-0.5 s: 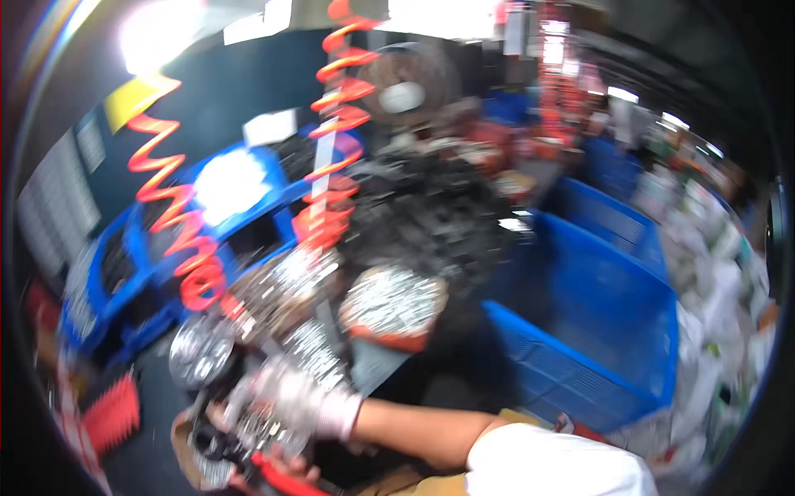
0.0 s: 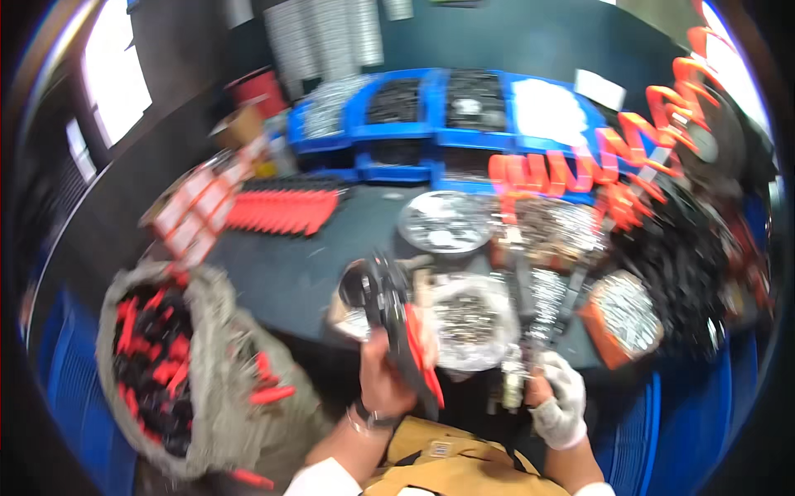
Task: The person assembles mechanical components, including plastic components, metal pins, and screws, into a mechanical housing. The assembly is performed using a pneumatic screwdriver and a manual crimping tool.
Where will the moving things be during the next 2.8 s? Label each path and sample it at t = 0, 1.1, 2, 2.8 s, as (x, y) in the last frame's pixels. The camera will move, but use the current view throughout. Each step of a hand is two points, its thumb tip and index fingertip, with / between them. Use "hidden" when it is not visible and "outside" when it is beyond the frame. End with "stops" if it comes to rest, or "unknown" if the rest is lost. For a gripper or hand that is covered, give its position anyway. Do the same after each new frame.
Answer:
red and black plastic handle assembly: (402, 332) (321, 216) stops
left hand: (369, 322)/(401, 316) (303, 223)/(292, 231) (287, 272)/(286, 282) (114, 347)/(119, 345)
right hand: (524, 381)/(529, 382) (501, 389)/(507, 384) (499, 386)/(508, 381) (497, 393)/(505, 386)

